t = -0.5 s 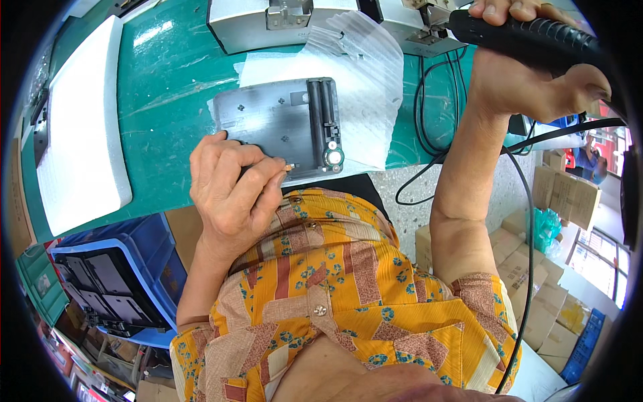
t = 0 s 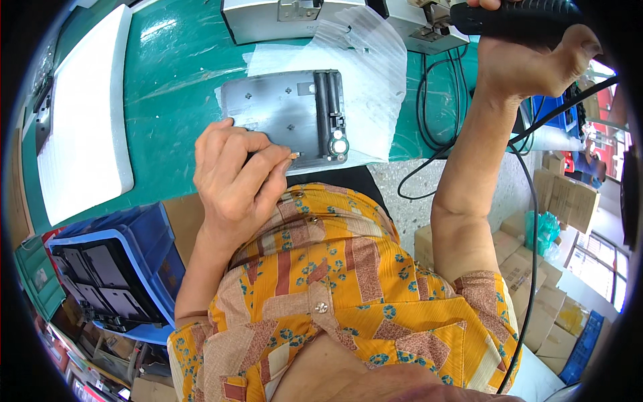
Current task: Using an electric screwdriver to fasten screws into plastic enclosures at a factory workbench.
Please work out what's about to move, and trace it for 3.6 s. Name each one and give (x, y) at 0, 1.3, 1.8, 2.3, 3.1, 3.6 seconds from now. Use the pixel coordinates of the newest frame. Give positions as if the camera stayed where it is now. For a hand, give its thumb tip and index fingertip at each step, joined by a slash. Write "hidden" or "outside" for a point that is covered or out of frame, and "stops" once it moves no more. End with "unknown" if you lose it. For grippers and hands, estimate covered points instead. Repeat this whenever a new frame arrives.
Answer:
black electric screwdriver: (522, 19) (524, 65) (448, 120) (378, 137) (394, 113) (378, 148)
left hand: (279, 160)/(281, 153) (279, 160)/(280, 153) (281, 154)/(276, 151) (284, 162)/(271, 149) (288, 157)/(273, 150) (290, 152)/(279, 148)

